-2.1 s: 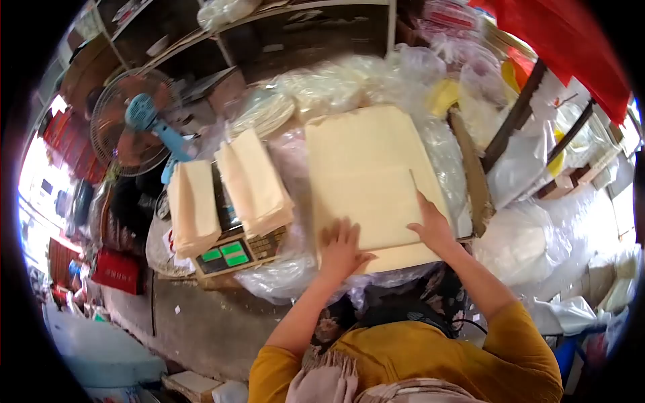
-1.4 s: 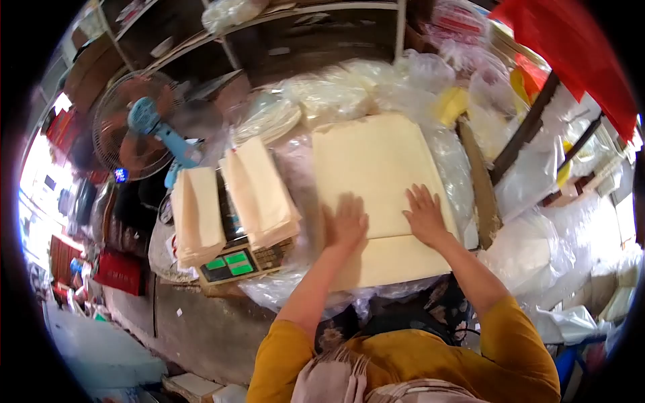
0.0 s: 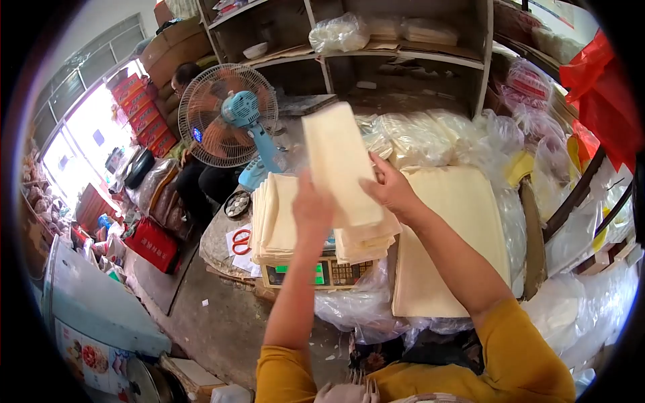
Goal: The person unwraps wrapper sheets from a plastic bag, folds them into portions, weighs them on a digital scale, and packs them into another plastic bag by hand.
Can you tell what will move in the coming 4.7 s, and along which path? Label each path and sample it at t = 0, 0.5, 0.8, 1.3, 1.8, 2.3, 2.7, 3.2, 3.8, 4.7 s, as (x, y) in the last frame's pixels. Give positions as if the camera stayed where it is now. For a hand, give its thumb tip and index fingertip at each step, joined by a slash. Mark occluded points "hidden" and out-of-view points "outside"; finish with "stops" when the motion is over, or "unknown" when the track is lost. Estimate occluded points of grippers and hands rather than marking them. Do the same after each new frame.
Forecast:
folded wrapper sheet: (341, 166) (353, 200) (352, 207) stops
left hand: (325, 191)/(309, 174) (350, 225)/(339, 203) (359, 228)/(335, 210) (349, 233)/(336, 213) (379, 304)/(385, 291) (379, 310)/(387, 301) (379, 314)/(387, 306) (378, 317)/(386, 308) (387, 321)/(396, 313) (397, 328)/(407, 317)
right hand: (364, 182)/(367, 162) (374, 209)/(379, 183) (377, 219)/(377, 204) (415, 313)/(420, 311) (417, 316)/(419, 315) (415, 314)/(419, 312) (415, 316)/(418, 313) (417, 314)/(419, 312) (422, 312)/(422, 310) (425, 296)/(426, 295)

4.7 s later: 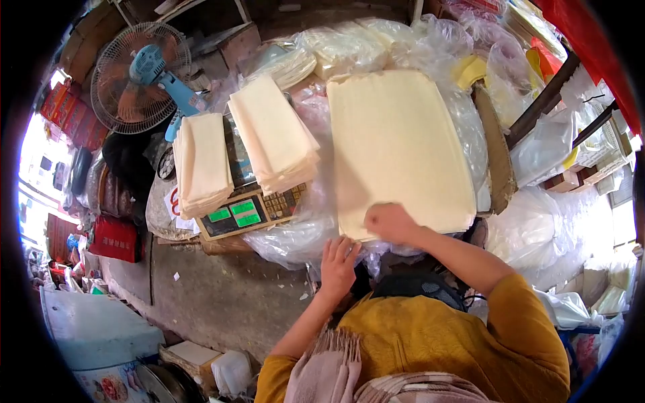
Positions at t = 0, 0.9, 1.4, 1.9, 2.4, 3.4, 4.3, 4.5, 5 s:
cream wrapper sheet: (399, 151) (425, 87) (401, 161) (393, 141) (400, 134) (396, 134) (399, 150) (378, 110) (288, 124)
folded wrapper sheet: (208, 157) (208, 157) (208, 157) (208, 157) (208, 157) (208, 157) (209, 154) (208, 152) (198, 100)
left hand: (349, 258)/(358, 244) (405, 220)/(408, 199) (374, 227)/(380, 218) (389, 212)/(381, 186) (385, 204)/(381, 180) (374, 200)/(364, 181) (189, 166)/(179, 163) (189, 166)/(181, 161) (184, 129)/(168, 106)
right hand: (373, 216)/(375, 215) (457, 97)/(447, 83) (457, 234)/(449, 222) (438, 145)/(440, 136) (418, 198)/(408, 175) (448, 202)/(449, 181) (435, 197)/(444, 185) (404, 120)/(404, 94) (289, 118)/(284, 109)

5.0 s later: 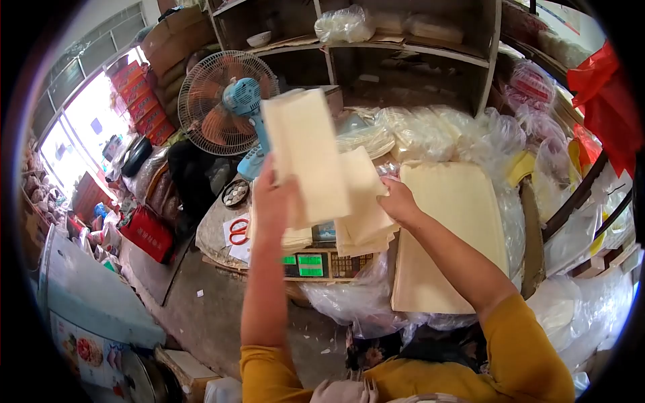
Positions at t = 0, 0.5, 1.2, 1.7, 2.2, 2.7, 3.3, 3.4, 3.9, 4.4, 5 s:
folded wrapper sheet: (305, 157) (363, 192) (365, 191) (365, 191) (365, 191) (365, 191) (365, 191) (365, 191) hidden hidden hidden
folded wrapper sheet: hidden (286, 203) (289, 204) (281, 202) (275, 185) (288, 204) (290, 196) (287, 178) (362, 184) stops
folded wrapper sheet: hidden hidden hidden hidden hidden hidden hidden hidden (285, 208) (285, 208) (270, 187)
small stack of folded wrappers: (286, 234) (286, 234) (281, 210) (270, 216) (262, 203) (279, 208) (294, 220) (294, 220) (294, 220) (275, 211) (268, 198)
left hand: (295, 180)/(281, 154) (305, 197)/(279, 186) (276, 216)/(261, 221) (259, 210)/(257, 213) (250, 196)/(253, 196) (267, 217)/(260, 214) (268, 201)/(263, 195) (266, 189)/(261, 177) (340, 191)/(334, 175) (279, 209)/(249, 203) (252, 203)/(256, 204)
right hand: (377, 196)/(373, 186) (381, 188)/(391, 170) (433, 215)/(434, 202) (448, 224)/(446, 215) (439, 224)/(436, 218) (435, 229)/(431, 223) (454, 236)/(450, 232) (459, 235)/(454, 232) (402, 185)/(403, 179) (403, 185)/(408, 177) (448, 213)/(444, 207)

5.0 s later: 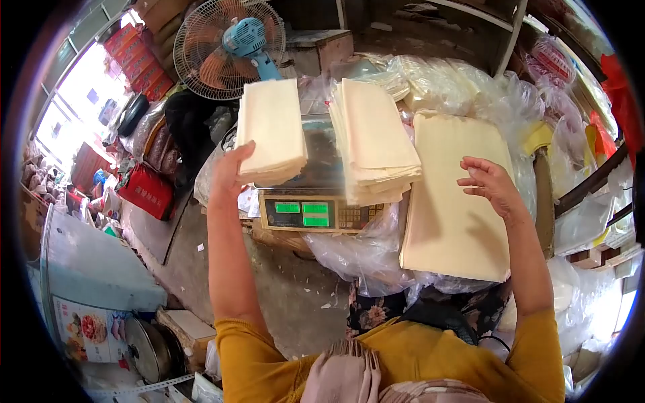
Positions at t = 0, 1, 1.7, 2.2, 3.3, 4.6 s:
folded wrapper sheet: (273, 126) (288, 146) (289, 118) (374, 128) hidden hidden
small stack of folded wrappers: (272, 132) (285, 150) stops
thick stack of folded wrappers: (373, 141) (373, 141) (373, 141) (373, 141) (481, 187) (479, 194)
left hand: (253, 145)/(257, 147) (278, 162)/(261, 160) (269, 126)/(263, 118) (344, 133)/(331, 124) (464, 169)/(465, 178) (454, 208)/(461, 208)
right hand: (472, 168)/(466, 162) (446, 167)/(439, 163) (470, 170)/(461, 167) (396, 125)/(404, 112) (504, 185)/(491, 181) (475, 201)/(482, 181)

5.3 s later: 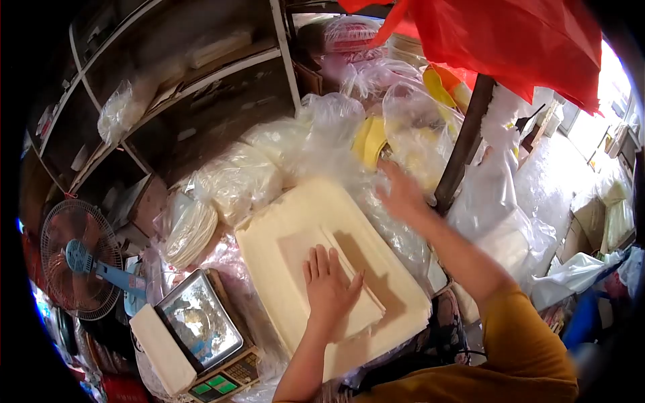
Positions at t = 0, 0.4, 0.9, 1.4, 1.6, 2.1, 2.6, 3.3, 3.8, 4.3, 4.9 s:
thick stack of folded wrappers: (329, 282) (329, 282) (329, 282) (329, 282) (329, 282) (326, 288) (344, 299) (374, 304) (331, 287) (342, 313) (306, 278)
clear plastic bag: (418, 131) (419, 133) (445, 349) (416, 343) (388, 387) (359, 319) (381, 323) (389, 313) (334, 300) (343, 317) (324, 256)
left hand: (359, 274)/(331, 250) (358, 277)/(332, 252) (386, 374)/(384, 351) outside (283, 402)/(287, 380) (327, 333)/(323, 328) (349, 332)/(358, 318) (333, 299)/(326, 286) (300, 299)/(308, 287) (336, 303)/(336, 296) (347, 288)/(359, 284)
right hand: (379, 191)/(382, 175) (394, 158)/(393, 154) (451, 348)/(450, 335) (458, 285)/(441, 282) (464, 309)/(445, 303) (377, 303)/(368, 305) (378, 312)/(365, 314) (391, 300)/(371, 303) (384, 276)/(367, 279) (358, 290)/(352, 283) (339, 316)/(336, 312)

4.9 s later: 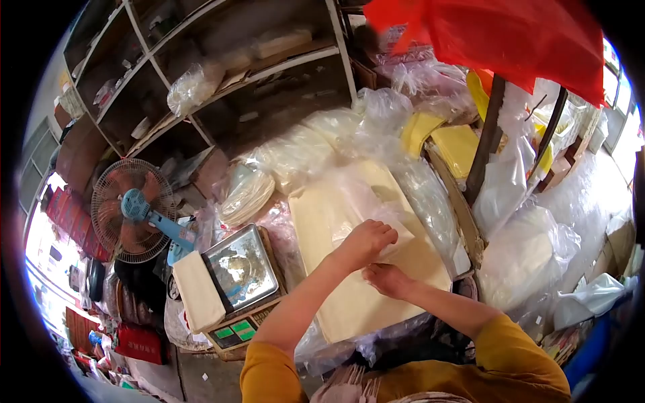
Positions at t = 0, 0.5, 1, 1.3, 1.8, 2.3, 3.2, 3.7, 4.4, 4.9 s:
clear plastic bag: (363, 217) (353, 240) (354, 246) (352, 261) (349, 263) (351, 243) (347, 246) (343, 240) stops
clear plastic bag: (384, 111) (384, 111) (384, 111) (384, 111) (384, 111) (384, 111) (384, 111) (384, 111) (384, 111) (360, 117)
left hand: (377, 242)/(387, 240) (360, 301)/(376, 293) (368, 279)/(371, 266) (390, 337)/(392, 332) (375, 337)/(378, 320) (378, 315)/(373, 310) (331, 307)/(329, 306) (371, 295)/(366, 291) (353, 285)/(350, 275) (302, 280)/(299, 267)
right hand: (367, 276)/(365, 273) (406, 290)/(401, 281) (417, 304)/(414, 296) (423, 322)/(419, 315) (397, 332)/(391, 327) (374, 297)/(374, 289) (402, 290)/(401, 285) (374, 294)/(375, 283) (391, 218)/(387, 216) (355, 153)/(350, 146)

